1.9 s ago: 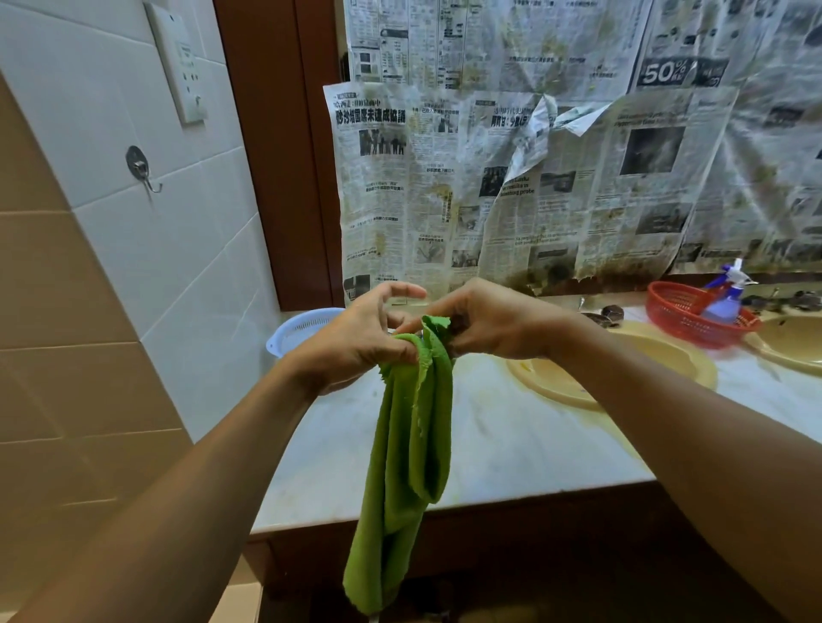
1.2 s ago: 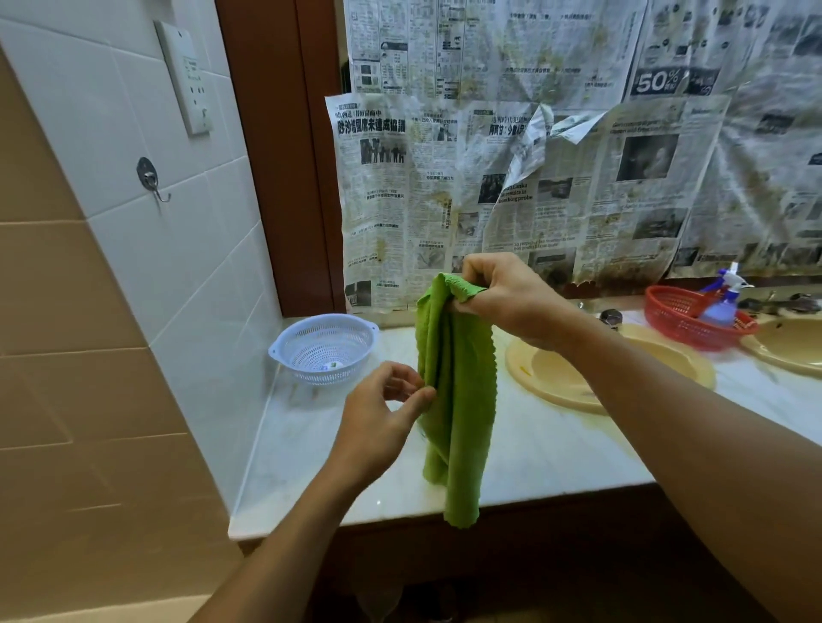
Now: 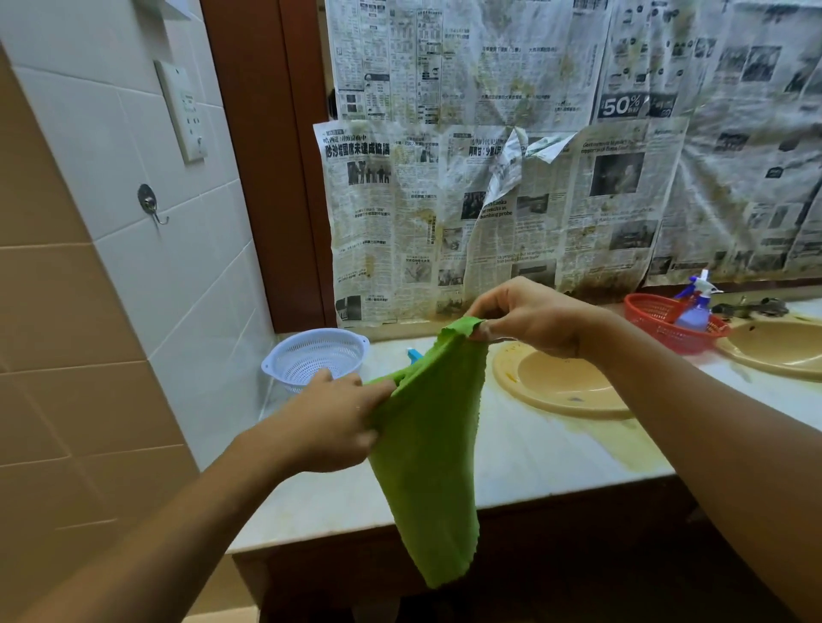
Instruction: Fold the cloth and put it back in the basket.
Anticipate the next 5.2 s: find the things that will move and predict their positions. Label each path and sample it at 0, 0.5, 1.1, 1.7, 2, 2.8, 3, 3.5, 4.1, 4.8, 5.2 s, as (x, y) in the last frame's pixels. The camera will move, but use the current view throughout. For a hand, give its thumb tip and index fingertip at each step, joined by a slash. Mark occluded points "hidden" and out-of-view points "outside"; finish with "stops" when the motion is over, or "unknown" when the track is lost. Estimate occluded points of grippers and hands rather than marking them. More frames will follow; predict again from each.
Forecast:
green cloth: (430, 443) (409, 421) (405, 476) (439, 458) (441, 465) (414, 481) (403, 494) (379, 447) (374, 522) (370, 530) (370, 516)
left hand: (376, 426)/(398, 408) (340, 360)/(371, 341) (339, 408)/(331, 385) (340, 418)/(345, 403) (354, 410)/(342, 398) (322, 381)/(298, 367) (327, 400)/(293, 381) (299, 378)/(295, 372) (309, 500)/(321, 478) (315, 481)/(300, 458) (305, 461)/(285, 442)
right hand: (470, 338)/(461, 336) (475, 327)/(481, 325) (474, 342)/(460, 335) (492, 339)/(484, 331) (497, 343)/(487, 335) (478, 359)/(477, 357) (471, 365)/(470, 379) (447, 343)/(436, 358) (422, 474)/(414, 437) (422, 464)/(421, 397) (408, 498)/(413, 422)

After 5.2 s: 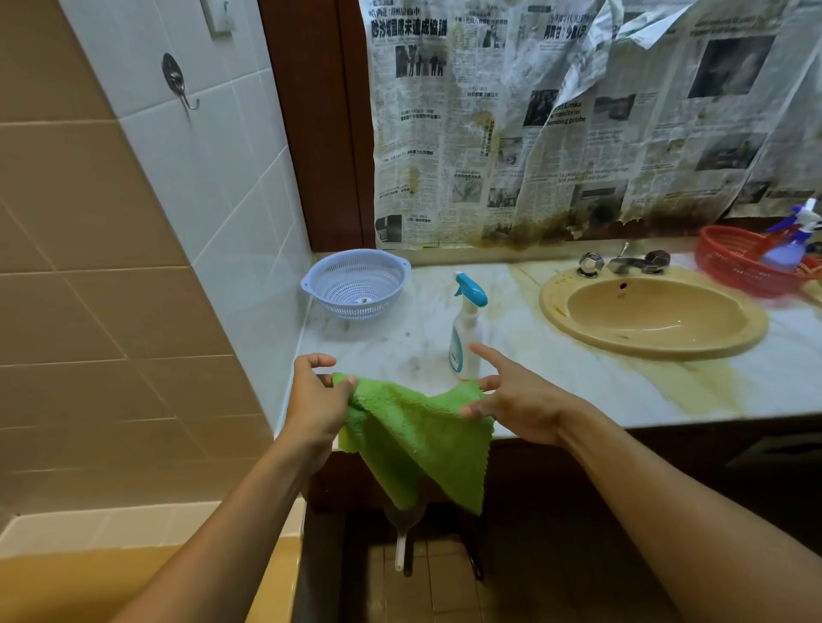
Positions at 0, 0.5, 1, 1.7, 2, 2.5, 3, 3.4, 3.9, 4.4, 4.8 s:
green cloth: (420, 437) (415, 422) (415, 399) (442, 365) (424, 369) (424, 436) (412, 421) (415, 375) (412, 349) (388, 354) (392, 358)
left hand: (353, 379)/(334, 360) (357, 391)/(357, 341) (369, 368)/(394, 345) (361, 297)/(375, 309) (363, 286)/(368, 306) (373, 360)/(323, 363) (392, 416)/(392, 353) (374, 361)/(354, 372) (391, 342)/(397, 356) (383, 324)/(406, 342) (360, 363)/(376, 359)
right hand: (461, 423)/(465, 348) (479, 379)/(462, 342) (489, 338)/(482, 346) (492, 291)/(493, 295) (484, 336)/(480, 323) (463, 382)/(497, 347) (469, 392)/(458, 386) (458, 338)/(456, 342) (429, 327)/(437, 335) (413, 364)/(395, 358) (423, 350)/(424, 351)

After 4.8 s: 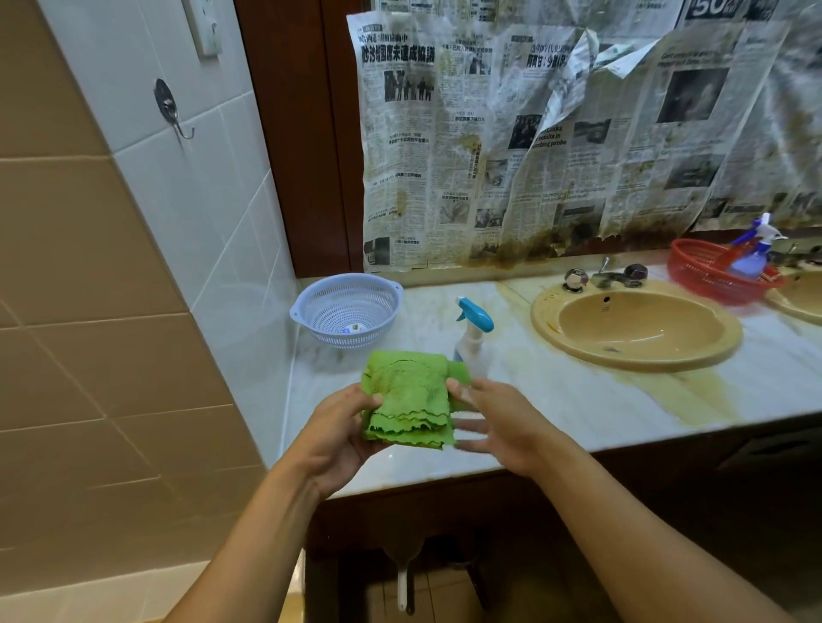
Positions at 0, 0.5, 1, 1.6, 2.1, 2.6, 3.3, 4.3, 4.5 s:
green cloth: (411, 397) (394, 384) (398, 335) (356, 297) (349, 310) (350, 323) (345, 327) (357, 303) (357, 303)
left hand: (380, 405)/(392, 398) (381, 396)/(376, 377) (378, 343)/(365, 324) (341, 304)/(330, 286) (339, 315)/(332, 304) (327, 327)/(330, 324) (319, 322)/(321, 320) (485, 374)/(460, 332) (486, 372)/(462, 331)
right hand: (445, 387)/(443, 386) (421, 386)/(425, 372) (421, 333)/(421, 321) (374, 306)/(374, 286) (366, 309)/(365, 295) (372, 319)/(365, 319) (363, 327)/(361, 322) (488, 312)/(489, 298) (482, 321)/(483, 301)

